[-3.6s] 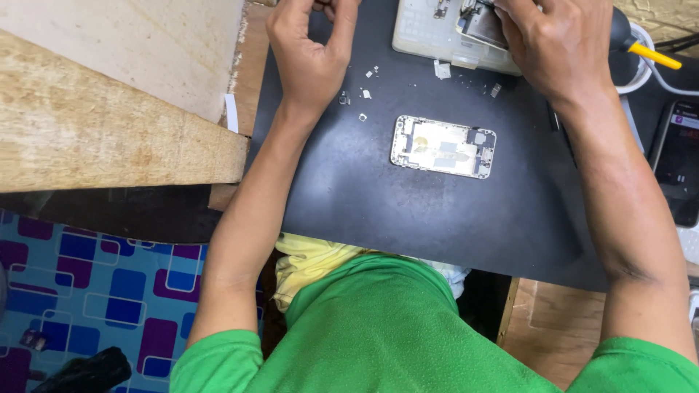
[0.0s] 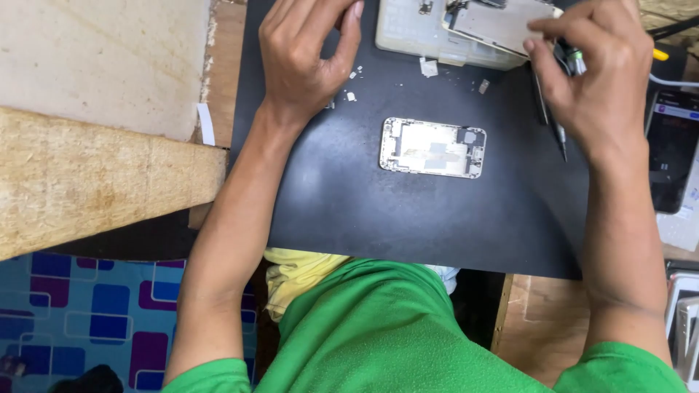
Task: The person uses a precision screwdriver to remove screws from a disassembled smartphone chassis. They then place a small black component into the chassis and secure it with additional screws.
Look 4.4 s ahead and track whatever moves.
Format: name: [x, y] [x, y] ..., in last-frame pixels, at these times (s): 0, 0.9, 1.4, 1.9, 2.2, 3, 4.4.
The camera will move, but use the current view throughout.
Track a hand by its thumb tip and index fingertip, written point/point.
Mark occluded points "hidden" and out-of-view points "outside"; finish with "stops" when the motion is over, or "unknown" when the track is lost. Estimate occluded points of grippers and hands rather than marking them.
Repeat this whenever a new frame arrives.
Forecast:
small black phone logic board: hidden hidden [439, 95] [421, 134] stops
left hand: [349, 1]/[359, 2] [355, 7]/[362, 11] [367, 24]/[359, 49] unknown

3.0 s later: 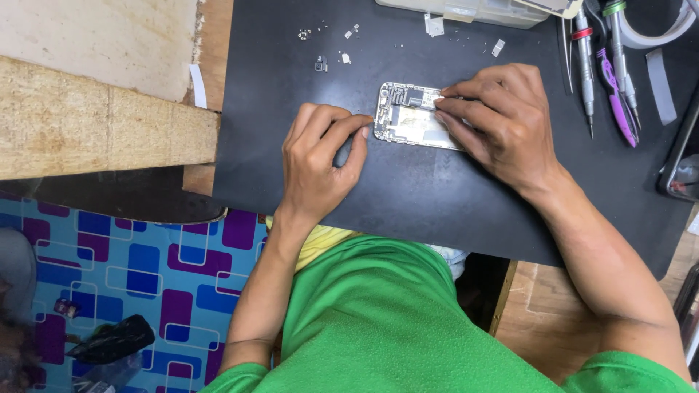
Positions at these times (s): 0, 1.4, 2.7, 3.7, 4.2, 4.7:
left hand: [361, 123]/[370, 121] [371, 132]/[378, 127] [375, 133]/[380, 128] [381, 137]/[382, 133] [382, 135]/[381, 133] [396, 145]/[390, 118]

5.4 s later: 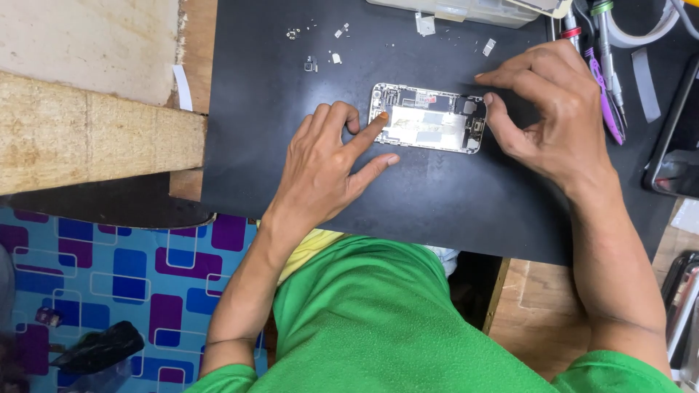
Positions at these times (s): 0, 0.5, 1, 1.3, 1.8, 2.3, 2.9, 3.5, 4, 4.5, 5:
small black phone logic board: [414, 99] [413, 100] [432, 101] [434, 102] [439, 99] [438, 100] [416, 97] [413, 96] [411, 95] [410, 97] [404, 96]
left hand: [395, 157]/[385, 116] [400, 143]/[390, 105] [428, 87]/[409, 102] [431, 93]/[419, 96] [432, 85]/[421, 97] [431, 91]/[421, 98] [398, 136]/[383, 106] [389, 153]/[378, 120] [386, 155]/[369, 121] [388, 159]/[368, 134] [389, 164]/[367, 140]
right hand: [491, 90]/[479, 83] [490, 96]/[480, 88] [467, 114]/[476, 107] [463, 115]/[475, 106] [510, 85]/[513, 78] [510, 85]/[512, 77] [447, 124]/[440, 106] [434, 118]/[427, 104] [412, 141]/[399, 128] [403, 147]/[390, 133] [393, 142]/[383, 125]

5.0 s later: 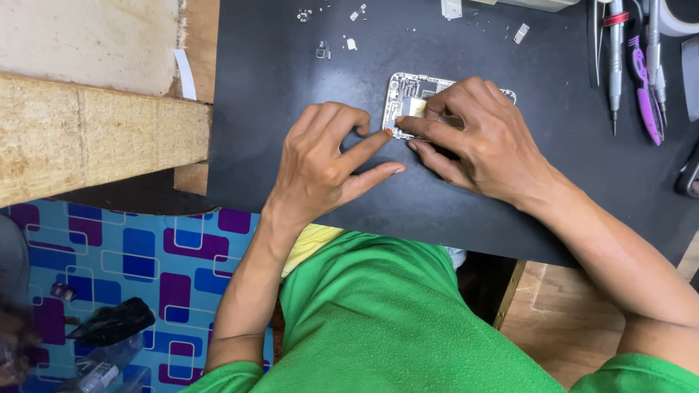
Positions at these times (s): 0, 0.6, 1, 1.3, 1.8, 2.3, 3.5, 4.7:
small black phone logic board: [426, 88] [424, 86] [426, 85] [426, 87] [421, 82] [421, 80] [438, 84] [452, 86]
left hand: [406, 164]/[384, 137] [403, 159]/[389, 134] [403, 150]/[390, 125] [405, 148]/[389, 123] [407, 154]/[387, 124] [408, 154]/[386, 119] [425, 95]/[398, 96] [450, 88]/[449, 88]
right hand: [411, 137]/[401, 120] [411, 135]/[399, 119] [411, 135]/[398, 118] [412, 138]/[399, 118] [420, 126]/[421, 95] [434, 104]/[428, 85] [463, 102]/[477, 80] [488, 102]/[493, 85]

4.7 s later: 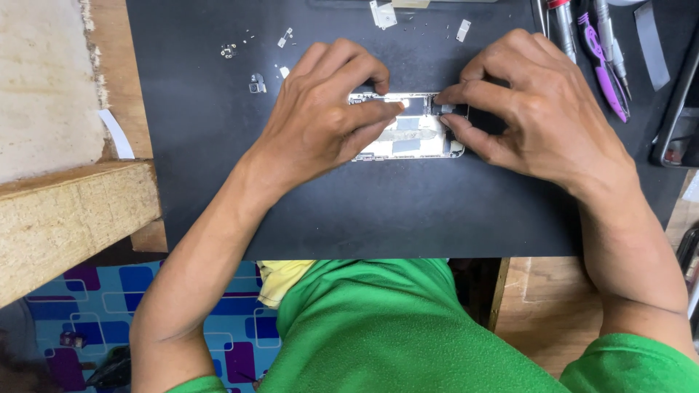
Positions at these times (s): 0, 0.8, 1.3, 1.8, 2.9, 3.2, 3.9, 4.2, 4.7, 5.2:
small black phone logic board: [400, 105] [394, 107] [372, 109] [375, 110] [365, 112] [364, 110] [367, 110] [371, 110] [384, 110] [388, 111]
left hand: [398, 107]/[395, 110] [409, 170]/[385, 103] [399, 171]/[382, 106] [375, 210]/[374, 107] [359, 182]/[366, 119] [335, 145]/[358, 127] [350, 150]/[367, 114] [349, 158]/[368, 118] [342, 147]/[373, 108] [335, 145]/[376, 111]
right hand: [441, 114]/[443, 96] [423, 125]/[427, 114] [403, 135]/[395, 114] [386, 154]/[375, 131] [359, 163]/[347, 152] [359, 165]/[346, 150] [365, 163]/[358, 141] [387, 136]/[386, 117] [429, 139]/[424, 116] [431, 143]/[427, 117]

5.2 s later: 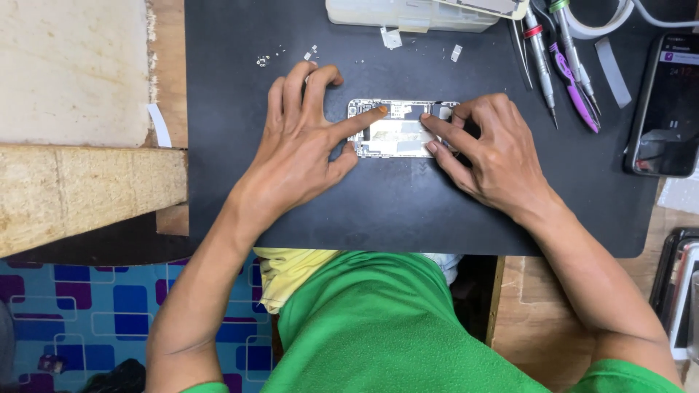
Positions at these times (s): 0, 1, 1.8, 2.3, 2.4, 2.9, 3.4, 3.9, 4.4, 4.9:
silver precision screwdriver with red cap: [543, 71] [543, 71] [543, 71] [558, 49] [596, 33] [415, 16] [410, 13] [440, 14] [429, 28] [420, 35]
right hand: [430, 140]/[427, 117] [430, 140]/[426, 114] [586, 58]/[585, 47] [558, 67]/[566, 61] [574, 44]/[593, 40] [403, 24]/outside [399, 25]/outside [425, 21]/outside [416, 37]/outside [395, 51]/outside

